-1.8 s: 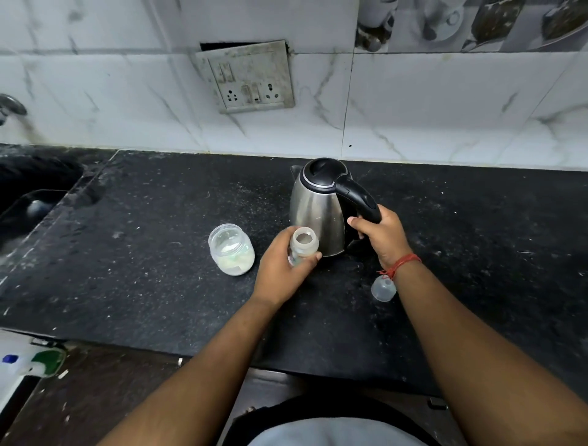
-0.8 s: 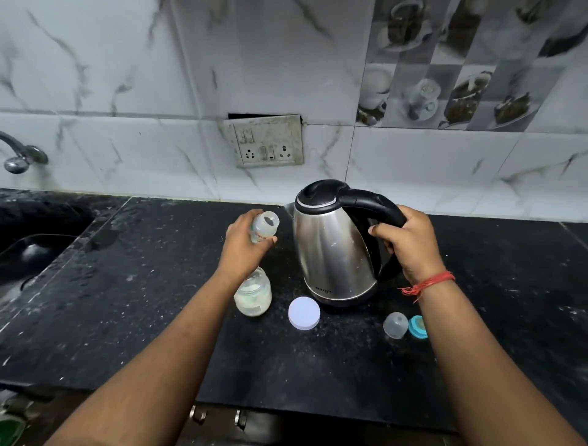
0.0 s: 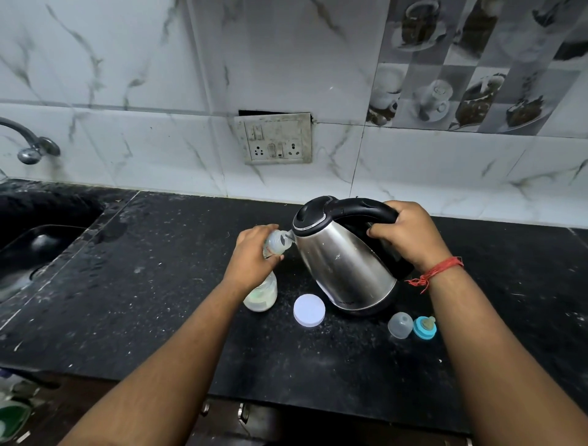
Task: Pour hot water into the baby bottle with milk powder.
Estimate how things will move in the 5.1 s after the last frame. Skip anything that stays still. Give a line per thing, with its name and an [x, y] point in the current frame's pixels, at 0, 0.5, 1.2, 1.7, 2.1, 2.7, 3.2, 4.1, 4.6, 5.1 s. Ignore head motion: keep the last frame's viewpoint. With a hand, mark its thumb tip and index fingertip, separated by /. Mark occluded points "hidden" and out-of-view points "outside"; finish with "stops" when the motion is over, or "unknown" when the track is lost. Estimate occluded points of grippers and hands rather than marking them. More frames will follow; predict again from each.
steel electric kettle: [344, 256] [346, 249] [348, 238] [350, 234] [349, 231] [350, 223] [353, 220] [361, 214] stops
clear baby bottle: [275, 245] [276, 243] [275, 238] [276, 240] [279, 241] [281, 238] [283, 235] stops
left hand: [281, 257]/[275, 228] [281, 256]/[275, 226] [280, 253]/[274, 222] [281, 254]/[276, 223] [286, 254]/[281, 223] [288, 250]/[281, 219] [290, 248]/[284, 217] [295, 246]/[288, 216] stops
right hand: [371, 233]/[372, 228] [364, 221]/[363, 215] [359, 208]/[356, 202] [356, 202]/[354, 196] [351, 199]/[350, 193] [351, 188]/[352, 183] [353, 185]/[354, 179] [359, 179]/[361, 175] stops

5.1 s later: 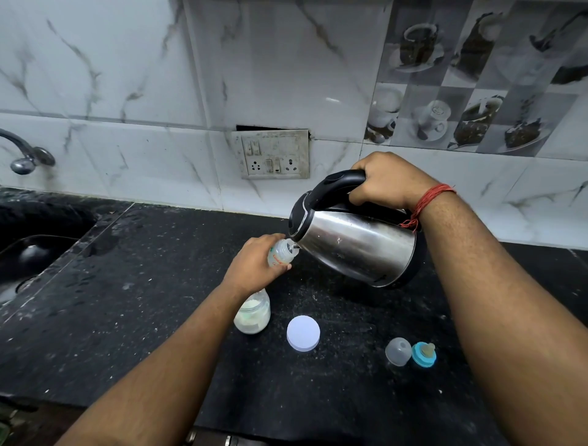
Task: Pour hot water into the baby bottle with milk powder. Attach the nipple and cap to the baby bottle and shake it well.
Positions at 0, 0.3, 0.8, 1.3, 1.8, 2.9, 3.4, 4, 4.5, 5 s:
steel electric kettle: [356, 235] [356, 233] [356, 231] [355, 228] [355, 228] [359, 265] [359, 270] [367, 276] [362, 285] [362, 285]
clear baby bottle: [281, 253] [281, 253] [281, 253] [282, 253] [284, 251] [299, 269] [299, 276] [317, 294] [346, 331] [365, 347]
left hand: [290, 266]/[282, 234] [291, 265]/[283, 234] [290, 267]/[283, 236] [291, 266]/[285, 235] [294, 263]/[287, 234] [307, 272]/[301, 253] [307, 280]/[303, 259] [326, 302]/[323, 279] [355, 342]/[354, 316] [374, 359]/[373, 332]
right hand: [353, 200]/[354, 195] [353, 199]/[354, 193] [352, 197]/[352, 191] [352, 194]/[352, 190] [364, 195]/[365, 190] [379, 266]/[381, 259] [383, 282]/[383, 273] [389, 300]/[393, 278] [429, 344]/[419, 320] [425, 368]/[425, 345]

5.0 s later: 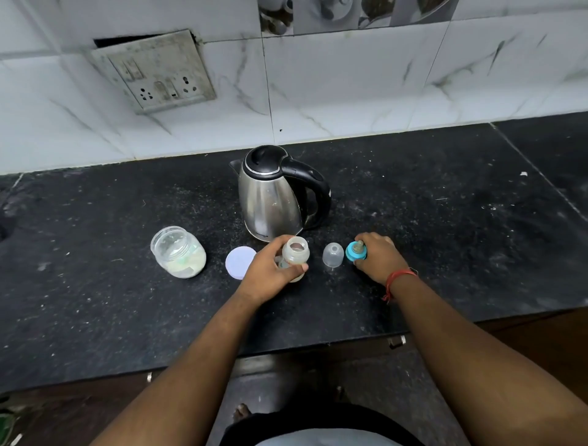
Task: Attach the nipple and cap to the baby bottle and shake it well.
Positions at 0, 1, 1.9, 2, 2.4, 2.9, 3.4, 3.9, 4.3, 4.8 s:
clear baby bottle: [294, 259] [264, 233] [230, 216] [230, 213] [231, 208] [243, 209] [243, 201] [238, 195] [239, 207] [237, 194]
bottle nipple with blue ring: [356, 251] [265, 202] [219, 185] [220, 181] [218, 176] [229, 174] [231, 164] [232, 160] [223, 163] [225, 154]
left hand: [304, 268]/[300, 244] [279, 238]/[268, 212] [241, 218]/[237, 189] [243, 214]/[235, 184] [241, 208]/[236, 184] [250, 207]/[246, 186] [252, 195]/[245, 175] [249, 189]/[242, 166] [243, 198]/[248, 180] [247, 186]/[242, 162]
right hand: [358, 262]/[357, 243] [269, 216]/[268, 187] [229, 201]/[225, 180] [222, 198]/[233, 177] [226, 194]/[233, 168] [225, 189]/[243, 167] [226, 178]/[245, 163] [227, 174]/[235, 152] [226, 168]/[222, 161] [225, 163]/[226, 149]

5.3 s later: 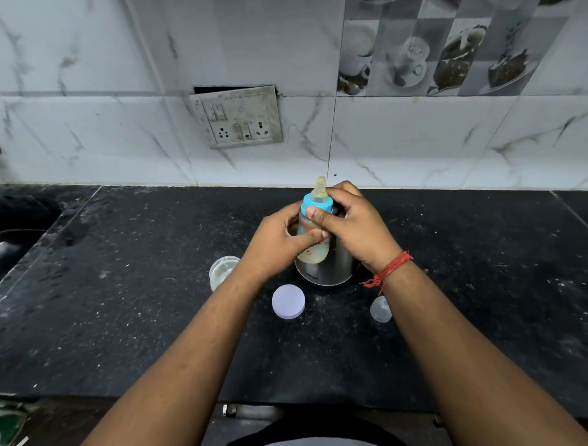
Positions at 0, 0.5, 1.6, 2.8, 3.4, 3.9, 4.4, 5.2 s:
clear baby bottle: [313, 237] [309, 231] [329, 314] [310, 291] [309, 282] [312, 282] [316, 265] [348, 272]
bottle nipple with blue ring: [317, 202] [315, 198] [337, 296] [317, 275] [315, 261] [319, 253] [318, 231] [361, 237]
clear dome bottle cap: [381, 309] [381, 309] [383, 310] [324, 265] [319, 251] [323, 243] [319, 219] [377, 236]
left hand: [324, 233]/[320, 208] [319, 222]/[313, 201] [342, 320]/[337, 292] [328, 294]/[321, 264] [324, 281]/[320, 252] [322, 276]/[325, 258] [325, 252]/[328, 237] [335, 238]/[333, 228]
right hand: [307, 209]/[307, 196] [300, 203]/[311, 188] [373, 319]/[384, 295] [321, 279]/[320, 250] [317, 266]/[317, 236] [317, 258]/[317, 223] [311, 264]/[329, 205] [337, 271]/[375, 199]

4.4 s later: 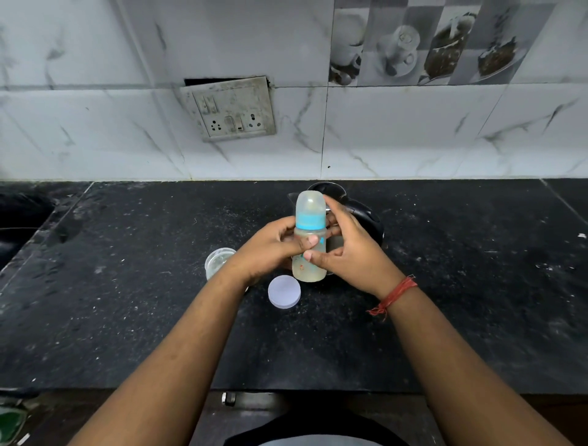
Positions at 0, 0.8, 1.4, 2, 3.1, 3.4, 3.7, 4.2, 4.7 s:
clear baby bottle: [310, 253] [340, 258] [382, 220] [367, 219] [364, 202] [358, 208] [343, 227] [366, 192] [351, 204]
bottle nipple with blue ring: [311, 220] [353, 224] [415, 193] [393, 188] [393, 173] [380, 174] [357, 193] [400, 170] [381, 175]
clear dome bottle cap: [311, 205] [362, 214] [433, 186] [408, 181] [407, 163] [391, 163] [363, 179] [417, 162] [397, 165]
left hand: [318, 240]/[321, 226] [327, 225]/[326, 216] [303, 218]/[275, 176] [304, 211]/[279, 173] [296, 194]/[275, 157] [295, 189]/[275, 151] [295, 186]/[275, 149] [297, 182]/[275, 145] [299, 181]/[277, 146]
right hand: [304, 251]/[321, 193] [329, 257]/[366, 186] [384, 216]/[435, 171] [363, 213]/[411, 161] [360, 193]/[414, 146] [352, 201]/[396, 146] [334, 224]/[364, 161] [363, 186]/[419, 148] [346, 195]/[400, 149]

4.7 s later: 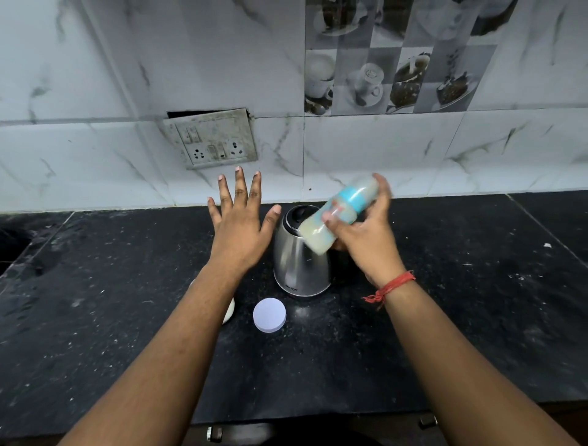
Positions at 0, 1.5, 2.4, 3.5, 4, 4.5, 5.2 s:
clear baby bottle: [327, 225] [324, 234] [321, 235] [327, 225] [331, 220] [329, 227] [322, 240]
bottle nipple with blue ring: [353, 198] [341, 203] [339, 204] [353, 196] [360, 196] [352, 200] [340, 209]
clear dome bottle cap: [364, 189] [347, 193] [346, 193] [362, 188] [371, 189] [359, 191] [346, 199]
right hand: [321, 218]/[369, 173] [315, 226]/[350, 176] [316, 227]/[349, 177] [327, 215]/[367, 174] [331, 212]/[371, 178] [326, 217]/[364, 177] [315, 230]/[349, 183]

